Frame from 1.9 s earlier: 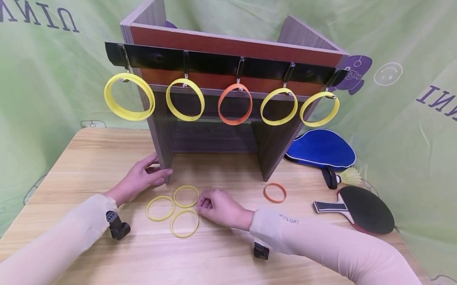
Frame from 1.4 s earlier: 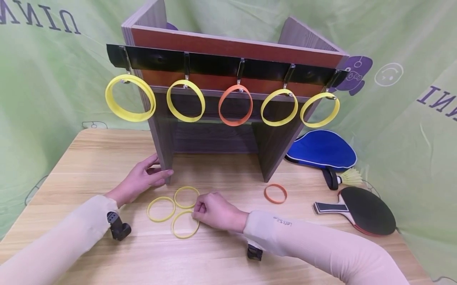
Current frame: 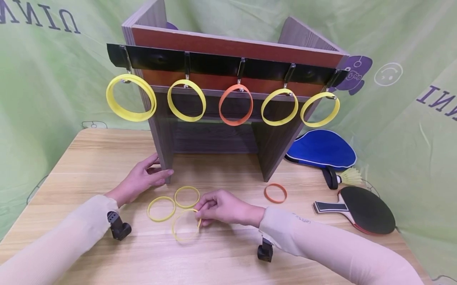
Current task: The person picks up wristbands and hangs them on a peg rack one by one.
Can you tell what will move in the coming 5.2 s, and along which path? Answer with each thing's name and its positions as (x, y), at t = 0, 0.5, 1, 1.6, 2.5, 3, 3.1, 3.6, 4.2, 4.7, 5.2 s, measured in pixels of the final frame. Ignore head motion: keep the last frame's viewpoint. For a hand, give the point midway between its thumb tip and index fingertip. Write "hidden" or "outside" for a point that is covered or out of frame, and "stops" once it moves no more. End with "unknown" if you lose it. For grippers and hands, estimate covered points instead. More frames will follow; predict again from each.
yellow silicone wristband: (186, 226) (184, 193) (181, 151) (187, 101) stops
right hand: (195, 217) (198, 188) (200, 152) (205, 119) (199, 123) (204, 136) (208, 142) (246, 177) (283, 187) (283, 190) (284, 192)

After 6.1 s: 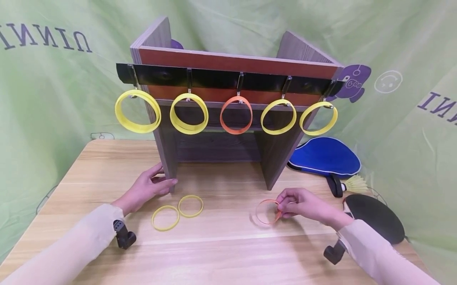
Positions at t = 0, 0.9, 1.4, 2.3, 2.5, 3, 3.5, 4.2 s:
orange silicone wristband: (268, 212) (241, 155) (243, 114) (239, 116) stops
right hand: (278, 209) (258, 158) (262, 125) (252, 130) (247, 137) (218, 176) (195, 196) (198, 200)

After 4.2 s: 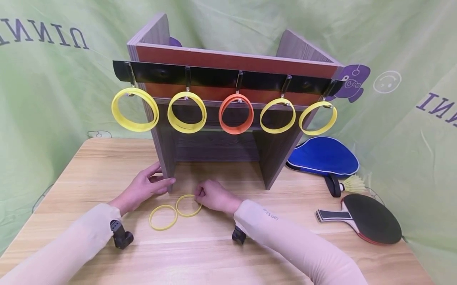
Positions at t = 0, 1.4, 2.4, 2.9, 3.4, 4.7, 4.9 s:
yellow silicone wristband: (189, 205) (212, 183) (274, 119) (280, 115) stops
right hand: (196, 200) (223, 184) (285, 128) (288, 126) (280, 134) (175, 207) (170, 211)

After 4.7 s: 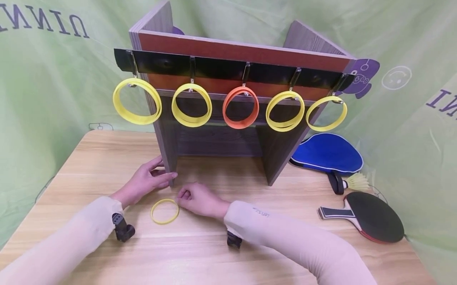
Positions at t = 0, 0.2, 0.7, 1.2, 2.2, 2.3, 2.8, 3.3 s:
yellow silicone wristband: (165, 211) (165, 211) (170, 212) (186, 222) (267, 173) (280, 164) (333, 115) (329, 113)
right hand: (176, 202) (171, 206) (178, 204) (195, 213) (285, 172) (300, 163) (355, 124) (351, 121)

